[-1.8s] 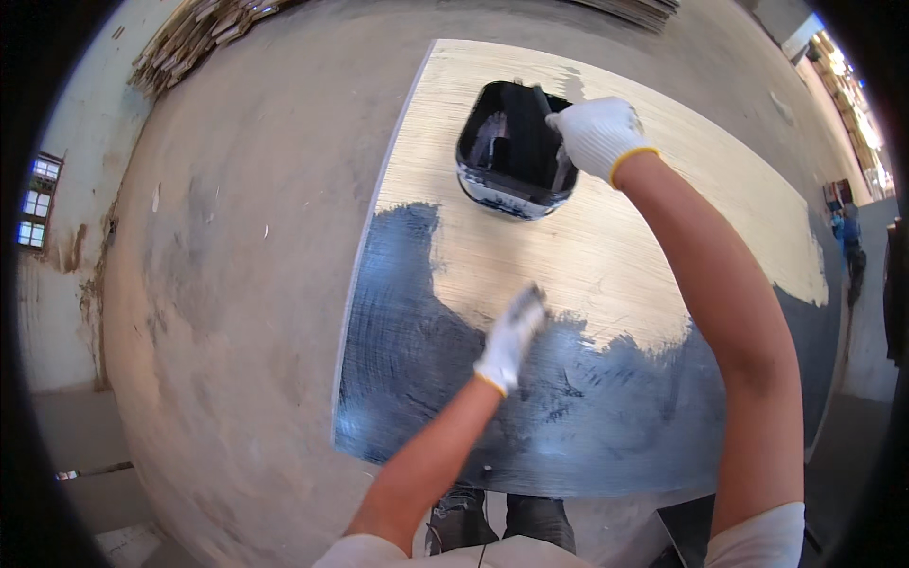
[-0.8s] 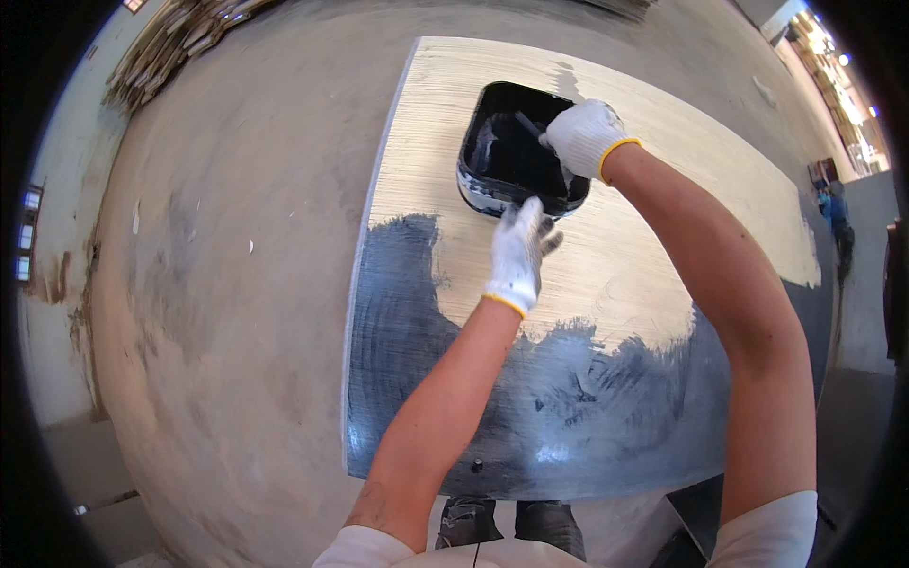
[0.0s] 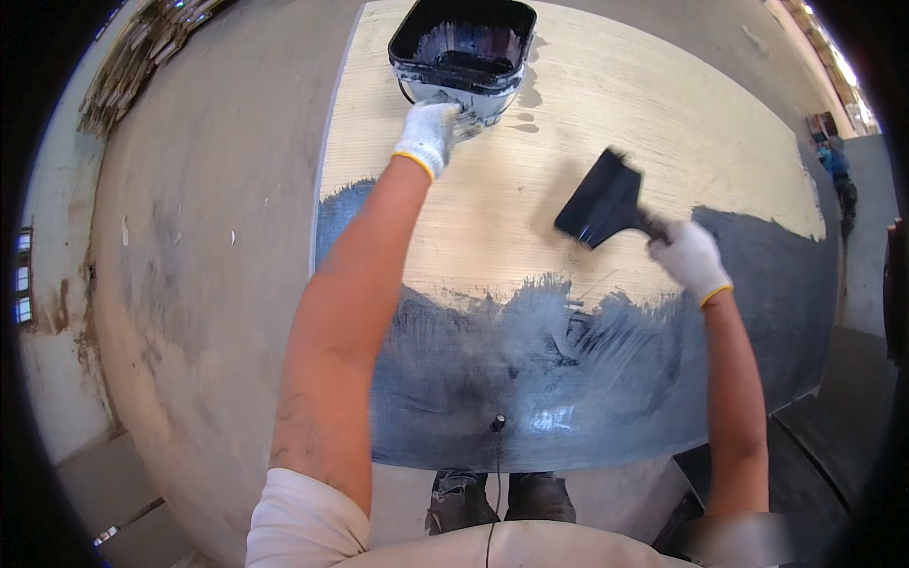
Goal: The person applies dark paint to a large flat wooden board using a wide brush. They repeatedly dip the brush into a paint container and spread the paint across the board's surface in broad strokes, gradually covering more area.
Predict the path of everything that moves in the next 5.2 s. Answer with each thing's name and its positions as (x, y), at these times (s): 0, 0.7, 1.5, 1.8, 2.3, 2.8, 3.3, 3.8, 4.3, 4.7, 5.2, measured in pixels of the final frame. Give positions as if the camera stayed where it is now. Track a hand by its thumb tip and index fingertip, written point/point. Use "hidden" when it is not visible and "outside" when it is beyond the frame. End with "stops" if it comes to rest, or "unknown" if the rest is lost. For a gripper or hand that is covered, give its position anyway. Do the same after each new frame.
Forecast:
wide black paint brush: (604, 202) (680, 257) (661, 218) (673, 274) (687, 214) (681, 217) (676, 256) (675, 302) (636, 278) (647, 284) (523, 278)
left hand: (451, 100)/(458, 95) (456, 508)/(459, 500) (540, 485)/(543, 481) (536, 488)/(537, 482) (561, 485)/(561, 478) (556, 484)/(558, 478) (556, 485)/(557, 479) (551, 487)/(554, 480) (547, 487)/(551, 481) (548, 492)/(550, 484) (563, 485)/(567, 475)
right hand: (654, 241)/(642, 209) (719, 274)/(695, 255) (697, 243)/(685, 222) (697, 297)/(693, 276) (694, 246)/(693, 228) (696, 252)/(694, 237) (689, 291)/(692, 267) (690, 333)/(689, 309) (664, 318)/(654, 292) (680, 307)/(664, 283) (565, 292)/(542, 270)

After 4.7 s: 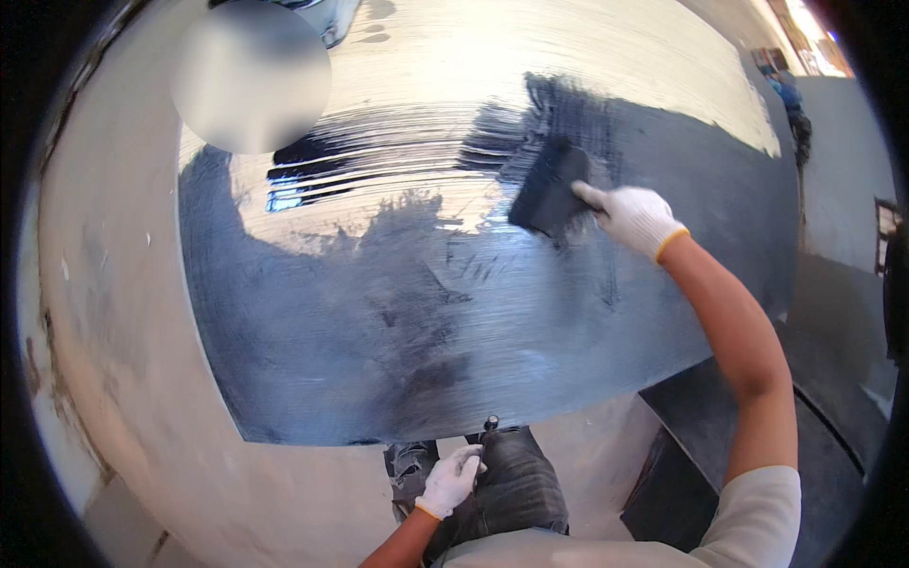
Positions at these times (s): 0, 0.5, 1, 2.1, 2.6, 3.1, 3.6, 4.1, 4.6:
wide black paint brush: (552, 189) (375, 200) (298, 157) (254, 139) (286, 191) (287, 218) (327, 202) (303, 223) (266, 118)
left hand: (477, 459)/(481, 449) (493, 449)/(497, 436) (461, 453)/(466, 438) (462, 452)/(470, 435) (475, 453)/(483, 435) (492, 456)/(501, 439) (493, 459)/(502, 443) (483, 467)/(493, 452) (435, 465)/(447, 450)
right hand: (602, 213)/(577, 186) (428, 207)/(398, 186) (338, 157)/(317, 140) (295, 137)/(277, 124) (343, 197)/(324, 176) (337, 225)/(323, 205) (382, 232)/(368, 203) (327, 279)/(333, 228) (280, 161)/(292, 153)

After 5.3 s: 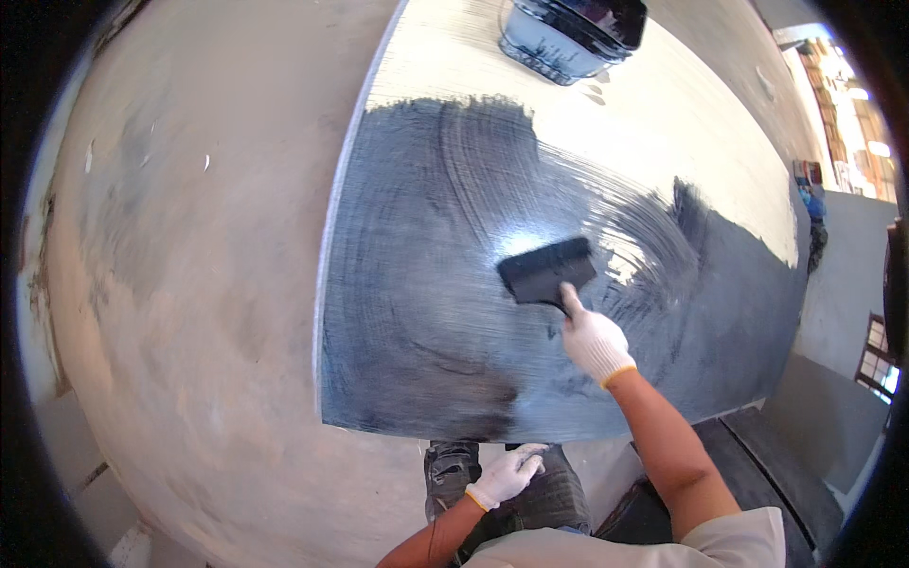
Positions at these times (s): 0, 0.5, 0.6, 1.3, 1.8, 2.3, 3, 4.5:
wide black paint brush: (548, 273) (617, 291) (628, 283) (626, 293) (624, 234) (596, 294) (659, 323) (667, 194)
left hand: (538, 459)/(546, 449) (555, 470)/(561, 461) (558, 473)/(562, 465) (543, 479)/(541, 476) (552, 475)/(550, 471) (563, 474)/(561, 469) (575, 475)/(571, 469) (600, 458)/(598, 452)
right hand: (570, 313)/(572, 277) (622, 319)/(629, 293) (635, 314)/(640, 289) (633, 324)/(637, 299) (623, 284)/(626, 258) (607, 337)/(611, 304) (663, 353)/(667, 331) (686, 231)/(675, 210)

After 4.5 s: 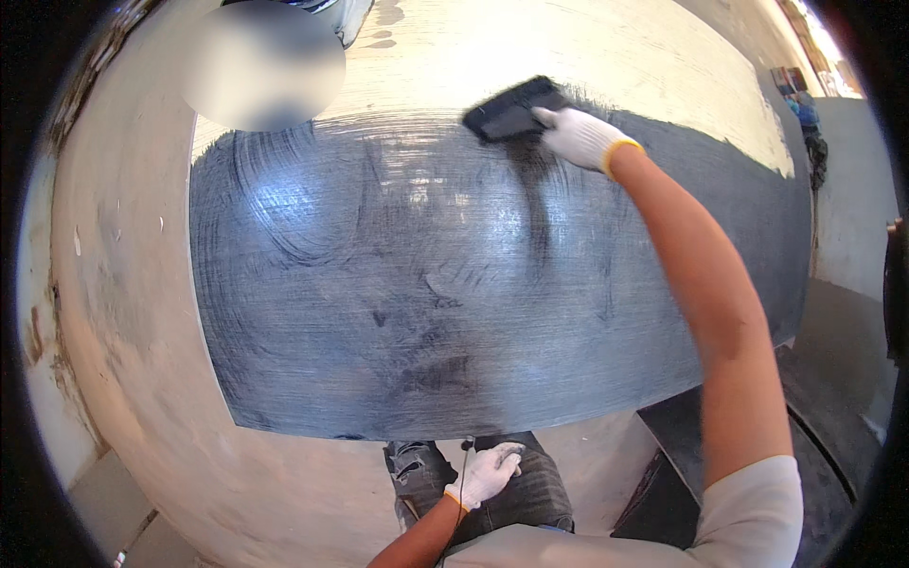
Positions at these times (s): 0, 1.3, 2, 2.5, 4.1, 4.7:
wide black paint brush: (514, 112) (440, 189) (429, 138) (458, 133) (442, 109) (396, 121)
left hand: (516, 459)/(521, 451) (492, 463)/(500, 452) (472, 464)/(482, 453) (464, 463)/(476, 452) (443, 464)/(458, 453) (426, 464)/(440, 453)
right hand: (558, 148)/(539, 127) (511, 189)/(486, 167) (472, 162)/(456, 144) (505, 143)/(488, 128) (484, 141)/(478, 128) (426, 122)/(425, 110)

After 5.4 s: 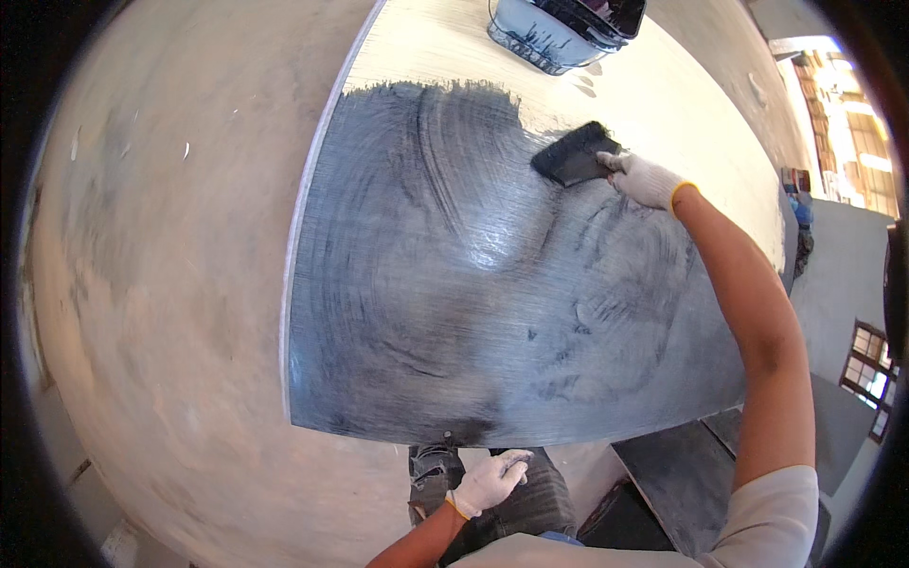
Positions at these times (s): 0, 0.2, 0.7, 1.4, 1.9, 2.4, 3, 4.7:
wide black paint brush: (577, 155) (526, 123) (554, 162) (529, 165) (575, 153) (577, 171) (567, 189) (672, 241)
left hand: (521, 467)/(529, 456) (535, 466)/(542, 456) (534, 470)/(540, 459) (536, 471)/(543, 461) (514, 466)/(521, 459) (515, 303)/(505, 292) (540, 227)/(530, 192) (666, 253)/(650, 244)
right hand: (613, 175)/(599, 152) (561, 143)/(548, 120) (594, 190)/(590, 189) (555, 214)/(560, 208) (582, 200)/(581, 191) (572, 204)/(583, 183) (563, 389)/(544, 367) (584, 432)/(571, 409)

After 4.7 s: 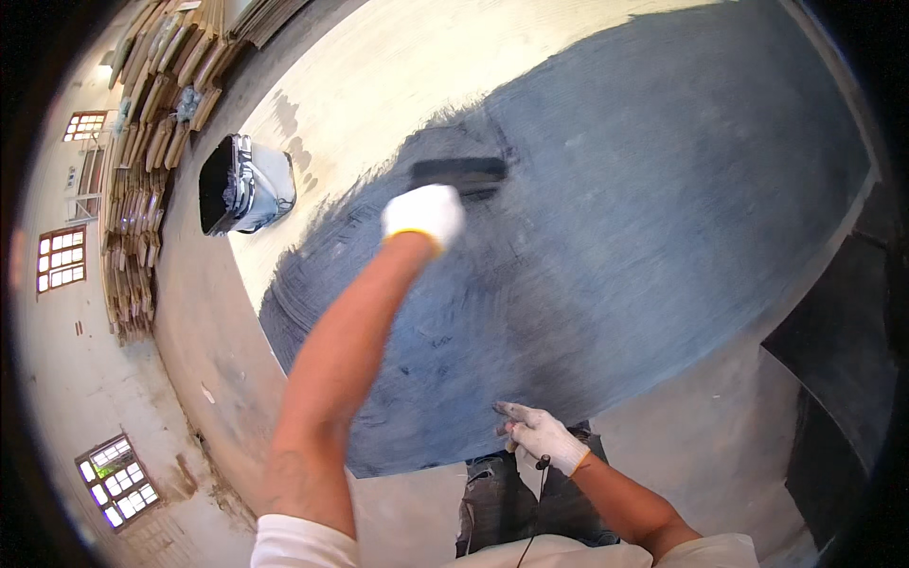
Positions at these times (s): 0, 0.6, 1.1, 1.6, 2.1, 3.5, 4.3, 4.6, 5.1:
wide black paint brush: (457, 179) (544, 217) (503, 237) (478, 221) (391, 318) (344, 282) (344, 266) (366, 276) (409, 241)
left hand: (447, 206)/(442, 209) (507, 238)/(498, 216) (472, 271)/(463, 255) (470, 260)/(456, 247) (378, 363)/(363, 338) (336, 317)/(330, 311) (334, 297)/(336, 298) (345, 306)/(344, 307) (385, 272)/(381, 267)
right hand: (512, 430)/(499, 408) (531, 426)/(516, 403) (520, 435)/(510, 415) (521, 445)/(512, 425) (535, 444)/(520, 419) (480, 447)/(469, 431) (472, 444)/(462, 423) (481, 438)/(472, 417) (497, 446)/(479, 422)

